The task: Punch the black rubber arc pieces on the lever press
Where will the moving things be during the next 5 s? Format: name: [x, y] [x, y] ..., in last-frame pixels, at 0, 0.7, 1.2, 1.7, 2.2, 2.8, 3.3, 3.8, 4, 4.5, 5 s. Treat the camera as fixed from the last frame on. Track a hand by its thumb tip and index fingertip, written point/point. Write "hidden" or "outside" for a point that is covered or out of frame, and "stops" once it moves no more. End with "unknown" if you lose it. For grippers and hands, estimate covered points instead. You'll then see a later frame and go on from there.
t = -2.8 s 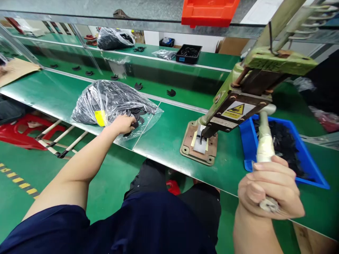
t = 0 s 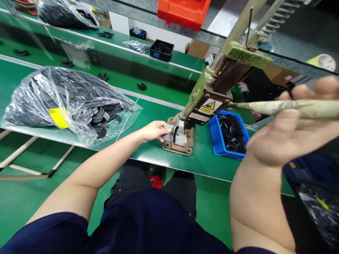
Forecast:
tape-wrapped press lever: [289, 108] [308, 114] stops
black rubber arc piece: [169, 130] [185, 185] [209, 208] [220, 189] [165, 113] [165, 94] stops
small black strip: hidden hidden hidden hidden hidden hidden hidden hidden hidden [236, 142] [188, 171]
left hand: [176, 131]/[167, 131] [185, 166]/[172, 161] [186, 171]/[173, 173] [198, 167]/[186, 164] [163, 108]/[159, 112] [163, 104]/[160, 108] [160, 112]/[157, 114] [157, 127]/[155, 132] [160, 128]/[156, 133] [160, 132]/[157, 135] [183, 173]/[187, 169]
right hand: [283, 119]/[325, 99] [178, 165]/[177, 161] [182, 176]/[182, 172] [191, 173]/[191, 168] [209, 159]/[209, 156] [231, 143]/[235, 141] [224, 142]/[228, 140] [230, 135]/[236, 134] [229, 131]/[234, 130] [237, 140]/[232, 136] [188, 174]/[189, 167]

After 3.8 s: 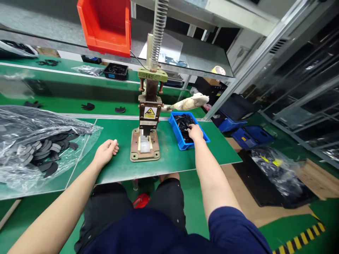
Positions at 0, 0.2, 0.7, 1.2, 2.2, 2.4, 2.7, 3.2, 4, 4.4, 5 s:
tape-wrapped press lever: [188, 104] [188, 104] [188, 104] [188, 104] [188, 104] [188, 104] [188, 104] [171, 132] [167, 130] [168, 130] [170, 131]
small black strip: hidden hidden [184, 133] [148, 171] [146, 163] [138, 142] [144, 138] stops
black rubber arc piece: hidden hidden hidden hidden hidden hidden hidden hidden [68, 134] [84, 137] [126, 131]
left hand: [118, 141]/[118, 146] [120, 141]/[119, 147] [120, 144]/[120, 148] [145, 174]/[148, 170] [145, 167]/[147, 161] [139, 143]/[137, 142] [142, 139]/[141, 139] [142, 139]/[143, 140] [71, 145]/[75, 140] [88, 140]/[89, 137] [132, 135]/[127, 139]
right hand: [186, 129]/[190, 127] [184, 126]/[188, 124] [184, 131]/[182, 129] [152, 174]/[152, 167] [154, 167]/[149, 162] [177, 138]/[178, 130] [205, 102]/[188, 94] [168, 150]/[172, 155] [166, 150]/[170, 154] stops

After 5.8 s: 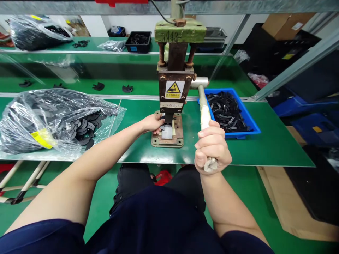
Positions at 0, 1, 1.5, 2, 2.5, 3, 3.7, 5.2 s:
tape-wrapped press lever: [206, 120] [204, 116] [204, 116] [203, 115] [202, 118] [202, 118] [201, 118] [256, 63]
black rubber arc piece: [164, 120] [161, 125] [161, 125] [161, 125] [161, 125] [161, 125] [161, 125] [161, 148]
black rubber arc piece: hidden hidden [84, 117] [96, 119] [126, 130] [139, 123] [152, 118] [131, 154]
left hand: [170, 122]/[167, 123] [162, 121]/[161, 126] [89, 129]/[92, 121] [110, 119]/[107, 120] [136, 131]/[138, 127] [152, 124]/[149, 120] [163, 122]/[158, 122] [154, 144]/[149, 141]
right hand: [197, 152]/[198, 153] [195, 148]/[200, 151] [196, 149]/[204, 149] [195, 148]/[201, 150] [195, 148]/[199, 152] [195, 148]/[200, 152] [196, 148]/[199, 152] [163, 151]/[163, 147]

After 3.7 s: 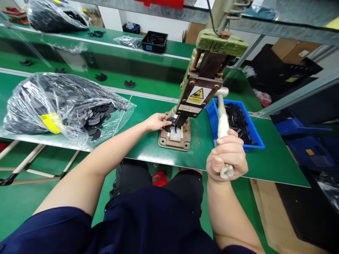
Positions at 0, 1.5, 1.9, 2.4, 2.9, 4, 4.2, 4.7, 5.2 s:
tape-wrapped press lever: [223, 127] [293, 86] stops
black rubber arc piece: [175, 128] [172, 150] [172, 156] [171, 161] hidden hidden hidden hidden hidden
black rubber arc piece: [171, 120] [161, 156] [176, 166] [182, 163] [160, 89] [148, 83] stops
small black strip: hidden hidden hidden hidden hidden [245, 130] [225, 145] [180, 165] [180, 152]
left hand: [174, 124]/[168, 124] [168, 145]/[162, 142] [176, 151]/[163, 157] [178, 153]/[172, 155] [156, 94]/[156, 97] [154, 121]/[151, 121] [156, 128]/[154, 128] [177, 171]/[181, 165] [172, 151]/[173, 150]
right hand: [217, 156]/[216, 160] [174, 153]/[175, 149] [177, 159]/[177, 154] [181, 160]/[180, 155] [204, 166]/[203, 161] [245, 126]/[244, 127] [226, 145]/[222, 139] [183, 170]/[181, 162] [188, 162]/[187, 152]

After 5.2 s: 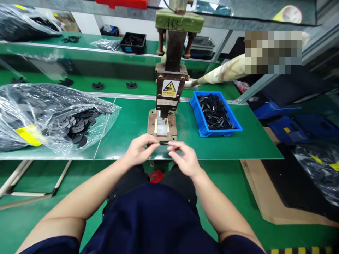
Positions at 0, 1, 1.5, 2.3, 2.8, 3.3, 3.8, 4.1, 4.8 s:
tape-wrapped press lever: [236, 68] [198, 113] [196, 110] [196, 111] [196, 112] [196, 113] [197, 114] [197, 112] [198, 115]
small black strip: [164, 143] [161, 121] [161, 121] [161, 121] [161, 121] [161, 121] [161, 121] [161, 121] hidden
black rubber arc piece: hidden hidden hidden [101, 119] [101, 115] [137, 126] [153, 116] [157, 118] [159, 120]
left hand: [157, 144]/[158, 143] [156, 123]/[159, 122] [98, 114]/[97, 109] [104, 123]/[107, 115] [101, 119]/[102, 116] [139, 127]/[137, 128] [157, 119]/[151, 120] [162, 117]/[156, 119] [165, 120]/[160, 120]
right hand: [173, 151]/[171, 142] [188, 138]/[190, 140] [188, 140]/[190, 142] [189, 139]/[190, 142] [188, 139]/[190, 141] [189, 140]/[190, 142] [189, 140]/[190, 143] [190, 141]/[190, 143] [192, 141]/[191, 143]

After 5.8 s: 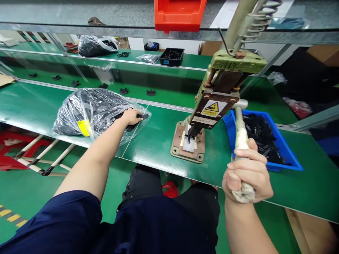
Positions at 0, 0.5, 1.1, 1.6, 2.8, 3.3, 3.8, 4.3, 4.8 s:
tape-wrapped press lever: [242, 140] [242, 143] [243, 144] [243, 144] [338, 106] stops
black rubber arc piece: [189, 136] [189, 136] [189, 136] [189, 136] [185, 154] [184, 166] [183, 170] hidden hidden
black rubber arc piece: [141, 116] [157, 121] [178, 129] [184, 131] [178, 148] [186, 157] [188, 158] [174, 102] [174, 102]
left hand: [143, 120]/[142, 116] [160, 128]/[152, 126] [185, 133]/[178, 133] [188, 135]/[181, 136] [182, 150]/[170, 153] [188, 161]/[173, 165] [188, 160]/[181, 161] [173, 105]/[171, 107] [168, 119]/[166, 119]
right hand: [229, 172]/[229, 176] [230, 172]/[231, 175] [231, 174]/[230, 177] [233, 174]/[230, 176] [186, 160]/[188, 153] [187, 167]/[185, 164] [192, 170]/[192, 165] [234, 174]/[233, 168] [255, 147]/[260, 145]

